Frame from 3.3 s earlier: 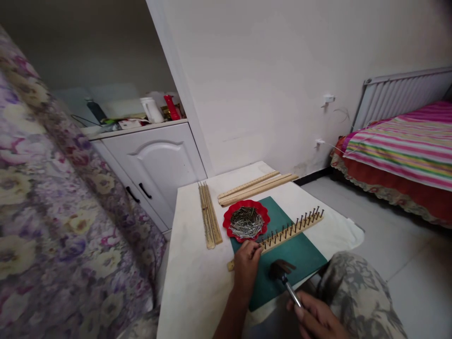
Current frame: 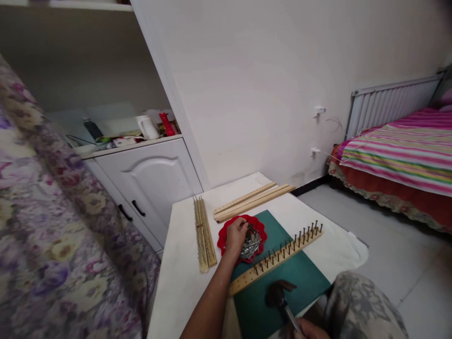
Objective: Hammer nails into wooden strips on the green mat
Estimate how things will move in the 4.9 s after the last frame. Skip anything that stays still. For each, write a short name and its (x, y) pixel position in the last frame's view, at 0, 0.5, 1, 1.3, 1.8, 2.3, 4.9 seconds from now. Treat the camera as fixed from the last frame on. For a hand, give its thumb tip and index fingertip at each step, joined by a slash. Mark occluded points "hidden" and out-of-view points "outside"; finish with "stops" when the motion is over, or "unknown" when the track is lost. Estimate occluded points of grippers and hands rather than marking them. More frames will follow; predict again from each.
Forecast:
claw hammer: hidden (287, 307) (286, 308) (286, 308) (281, 312) (253, 277) (286, 311)
metal nail: hidden (235, 260) (246, 274) (249, 272) (252, 268) hidden (246, 276)
left hand: (246, 224)/(248, 227) (237, 263)/(240, 261) (242, 278)/(247, 280) (245, 275)/(248, 279) (251, 271)/(249, 280) (248, 272)/(249, 277) (243, 278)/(247, 280)

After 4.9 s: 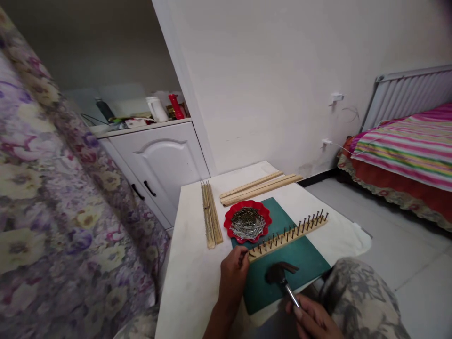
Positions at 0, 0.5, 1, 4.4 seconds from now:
claw hammer: (285, 283) (282, 279) (279, 274) (271, 281)

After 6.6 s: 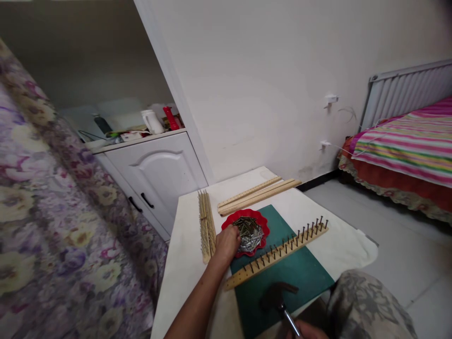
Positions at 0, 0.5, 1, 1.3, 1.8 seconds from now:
claw hammer: hidden hidden (283, 310) (283, 310) (274, 305)
metal nail: hidden (226, 268) (240, 279) (243, 275) (247, 271)
left hand: (237, 236)/(238, 237) (225, 270)/(229, 271) (234, 286)/(241, 288) (239, 280)/(243, 282) (245, 274)/(246, 280)

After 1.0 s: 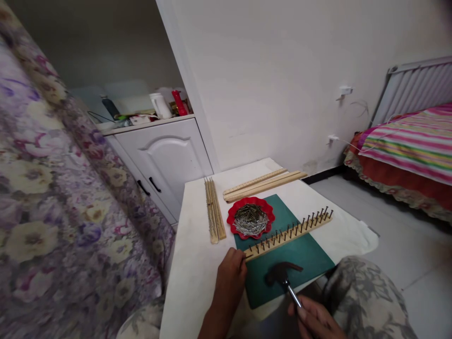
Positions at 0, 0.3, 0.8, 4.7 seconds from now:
claw hammer: (287, 283) (287, 283) (279, 278) (272, 279)
left hand: (241, 262)/(247, 264) (245, 257)/(249, 259) (251, 253)/(251, 258) (243, 253)/(245, 255)
right hand: (298, 306)/(292, 319) (296, 307)/(294, 320) (287, 299)/(286, 309) (276, 301)/(276, 311)

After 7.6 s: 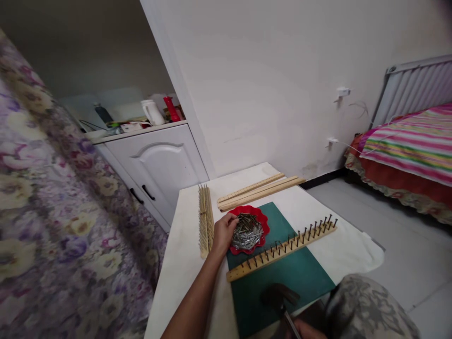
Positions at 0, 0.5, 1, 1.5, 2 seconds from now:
metal nail: (238, 218) (239, 288) (236, 282) (234, 275) (240, 269)
left hand: (239, 220)/(239, 223) (237, 284)/(236, 287) (236, 304)/(244, 306) (236, 278)/(236, 282) (239, 272)/(242, 278)

